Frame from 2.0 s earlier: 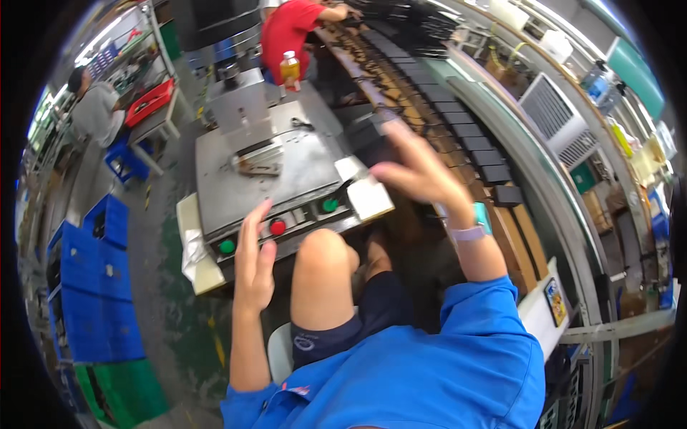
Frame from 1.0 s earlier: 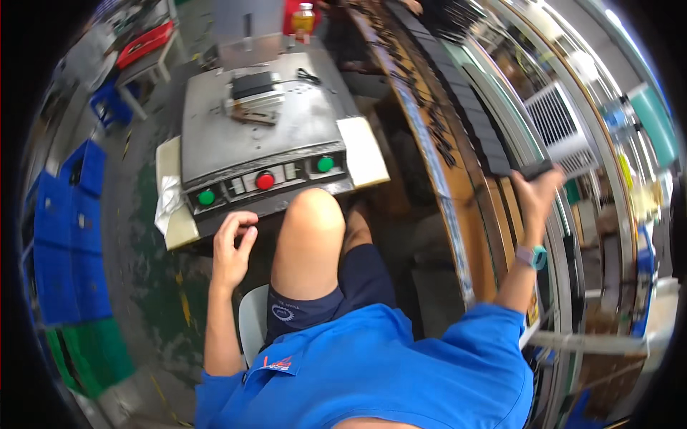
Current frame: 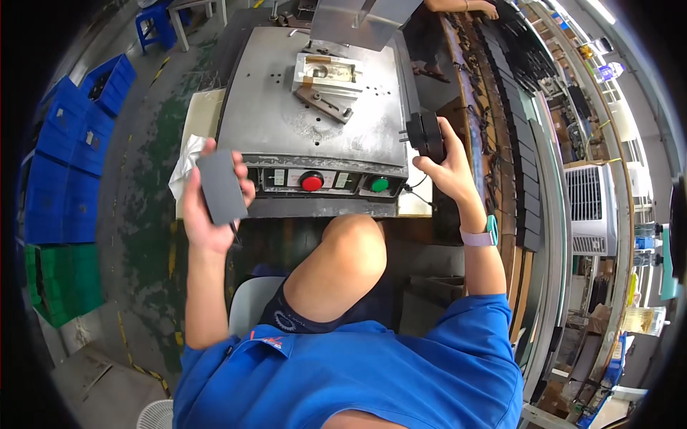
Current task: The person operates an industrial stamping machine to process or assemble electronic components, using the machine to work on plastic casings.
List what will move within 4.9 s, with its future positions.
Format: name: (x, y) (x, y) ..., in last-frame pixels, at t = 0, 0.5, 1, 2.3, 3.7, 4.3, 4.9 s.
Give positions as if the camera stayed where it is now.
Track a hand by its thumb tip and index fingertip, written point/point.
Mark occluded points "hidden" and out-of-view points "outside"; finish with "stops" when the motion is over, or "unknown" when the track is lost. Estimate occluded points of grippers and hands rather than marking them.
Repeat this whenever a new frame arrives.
black power adapter with cord: (222, 187) (333, 192) (318, 206) (232, 254) (572, 239) hidden hidden
black power adapter with cord: (427, 136) (403, 186) (382, 200) (358, 64) hidden (373, 86) (327, 66)
black power adapter with cord: (529, 240) (529, 240) (529, 240) (529, 240) (529, 240) (527, 231) (599, 241)
left hand: (193, 169)/(217, 136) (378, 219)/(354, 146) (369, 222)/(339, 156) (230, 238)/(231, 212) (369, 282)/(368, 234) (380, 256)/(383, 234) (311, 68)/(298, 39)
right hand: (415, 162)/(422, 128) (397, 199)/(410, 158) (416, 201)/(408, 170) (358, 81)/(356, 49) (567, 244)/(578, 244) (506, 222)/(533, 231) (583, 229)/(612, 219)

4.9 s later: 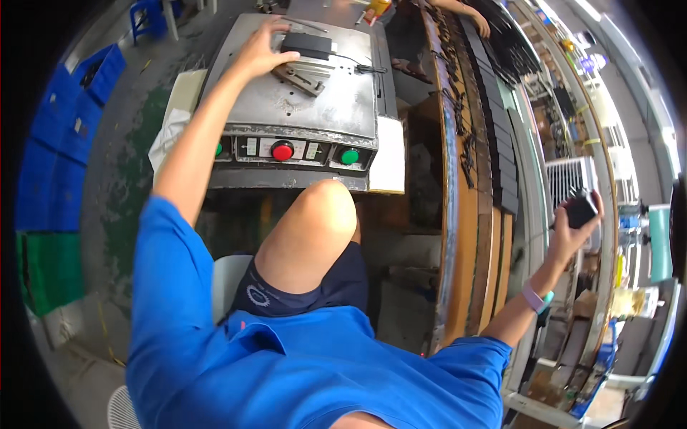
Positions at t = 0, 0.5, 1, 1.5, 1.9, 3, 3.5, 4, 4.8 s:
black power adapter with cord: (307, 45) (181, 108) (202, 159) (330, 84) (556, 244) hidden hidden hidden hidden
black power adapter with cord: (580, 209) (383, 61) (303, 46) (303, 46) (303, 46) (303, 46) (214, 81) (205, 185) (501, 114)
black power adapter with cord: (507, 204) (507, 204) (507, 204) (507, 204) (507, 204) (599, 210) (413, 114) (304, 45) hidden
left hand: (293, 48)/(283, 22) (158, 106)/(190, 84) (216, 171)/(196, 142) (328, 88)/(318, 41) (340, 233)/(347, 196) (284, 56)/(267, 27) (187, 73)/(211, 48) (225, 193)/(206, 164) (358, 180)/(360, 121)
right hand: (563, 202)/(593, 192) (380, 71)/(382, 59) (332, 107)/(324, 52) (310, 134)/(315, 90) (550, 245)/(559, 246) (605, 202)/(599, 189) (410, 125)/(407, 120) (309, 70)/(305, 35) (477, 137)/(495, 126)

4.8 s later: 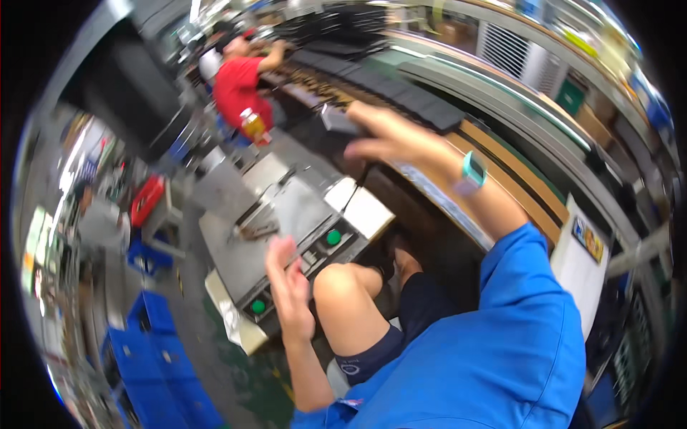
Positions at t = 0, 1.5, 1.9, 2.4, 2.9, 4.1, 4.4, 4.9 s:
black power adapter with cord: hidden (238, 213) (226, 233) (283, 347) (263, 315) (372, 93) (578, 139) hidden
black power adapter with cord: (442, 116) (469, 103) (372, 158) (235, 214) stops
left hand: (305, 274)/(282, 240) (234, 233)/(209, 228) (222, 242)/(206, 228) (275, 346)/(265, 329) (276, 310)/(254, 300) (304, 274)/(282, 249) (353, 294)/(326, 273) (362, 299)/(334, 278)
right hand: (351, 152)/(352, 127) (468, 117)/(450, 69) (377, 172)/(364, 158) (250, 215)/(228, 207) (341, 240)/(298, 217) (374, 122)/(379, 108) (582, 133)/(585, 130) (412, 104)/(422, 86)

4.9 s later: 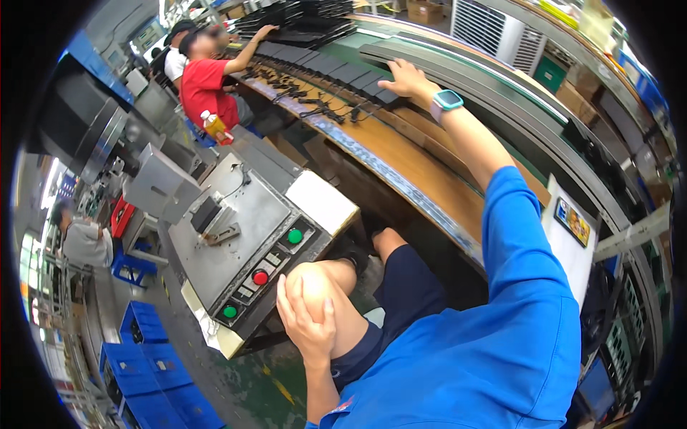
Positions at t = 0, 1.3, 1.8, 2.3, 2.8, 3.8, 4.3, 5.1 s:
black power adapter with cord: (388, 95) hidden hidden (474, 139) (480, 147) (367, 94) (230, 245) (276, 142)
left hand: (328, 299)/(298, 278) (290, 321)/(266, 313) (307, 343)/(276, 339) (311, 310)/(285, 300) (312, 302)/(290, 290) (323, 319)/(307, 305) (253, 253)/(229, 234) (205, 217)/(184, 205)
right hand: (380, 88)/(391, 69) (339, 95)/(334, 69) (359, 105)/(353, 76) (439, 120)/(455, 90) (459, 143)/(477, 140) (366, 100)/(352, 55) (256, 249)/(215, 217) (277, 155)/(274, 134)

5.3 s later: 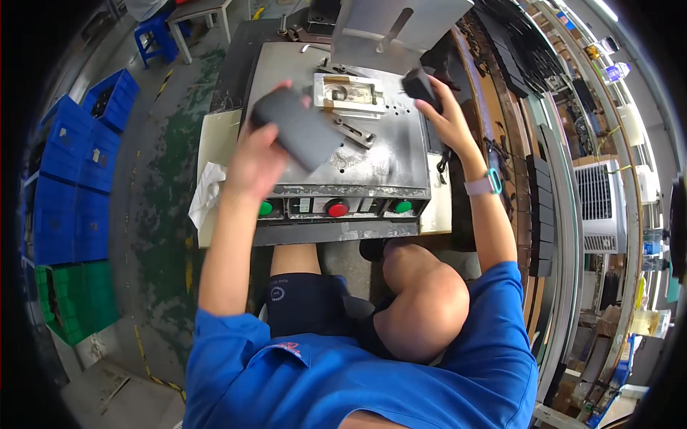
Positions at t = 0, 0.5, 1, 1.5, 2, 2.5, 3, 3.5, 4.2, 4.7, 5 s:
black power adapter with cord: (297, 129) (249, 221) (445, 171) (568, 301) hidden hidden hidden hidden hidden hidden hidden
black power adapter with cord: (422, 90) (347, 85) (347, 85) (347, 85) (347, 85) (345, 79) (259, 256) (264, 222) (570, 171) hidden hidden
black power adapter with cord: (543, 273) (543, 273) (543, 273) (543, 273) (539, 295) (569, 223) (407, 83) (349, 85) stops
black power adapter with cord: (541, 249) (541, 249) (541, 249) (541, 249) (541, 249) (541, 249) (541, 249) (541, 249) (541, 249) (541, 249) (554, 282)
left hand: (272, 120)/(276, 84) (267, 226)/(245, 200) (446, 208)/(430, 137) (433, 330)/(442, 296) (433, 323)/(437, 285) (329, 87)/(319, 47) (235, 252)/(245, 214) (271, 226)/(254, 198) (456, 318)/(459, 262) (444, 329)/(452, 299) (423, 311)/(431, 272)
right hand: (416, 104)/(425, 82) (386, 166)/(379, 102) (456, 181)/(448, 149) (567, 304)/(576, 301) (523, 293)/(547, 289) (553, 225)/(580, 190) (401, 97)/(406, 70) (387, 168)/(373, 111) (571, 198)/(580, 188) (536, 271)/(557, 277) (539, 281)/(565, 279)

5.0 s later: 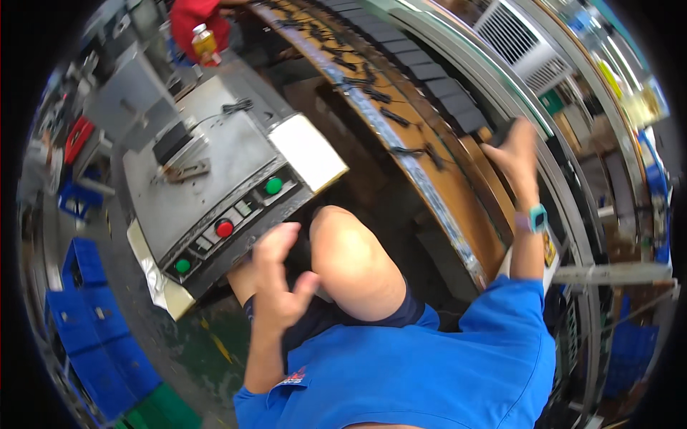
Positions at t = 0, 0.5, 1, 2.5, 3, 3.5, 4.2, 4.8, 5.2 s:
black power adapter with cord: (172, 142) (173, 143) (176, 294) (559, 151) hidden hidden hidden hidden hidden
black power adapter with cord: (502, 134) (439, 36) (201, 119) hidden (177, 144) (170, 148) (161, 320) (162, 281) (373, 22)
black power adapter with cord: (470, 120) (470, 120) (470, 120) (470, 120) (466, 113) (423, 71) (147, 164) (157, 155) hidden
left hand: (315, 271)/(293, 232) (176, 152)/(149, 134) (165, 308)/(161, 274) (286, 291)/(278, 272) (280, 262)/(277, 246) (171, 147)/(145, 140) (183, 321)/(184, 295) (184, 251)/(159, 234) (198, 266)/(197, 220)
right hand: (488, 145)/(515, 122) (425, 63)/(425, 11) (198, 125)/(189, 106) (556, 157)/(568, 151) (448, 128)/(477, 111) (428, 87)/(429, 36) (184, 146)/(158, 129) (253, 217)/(216, 162) (374, 49)/(385, 26)

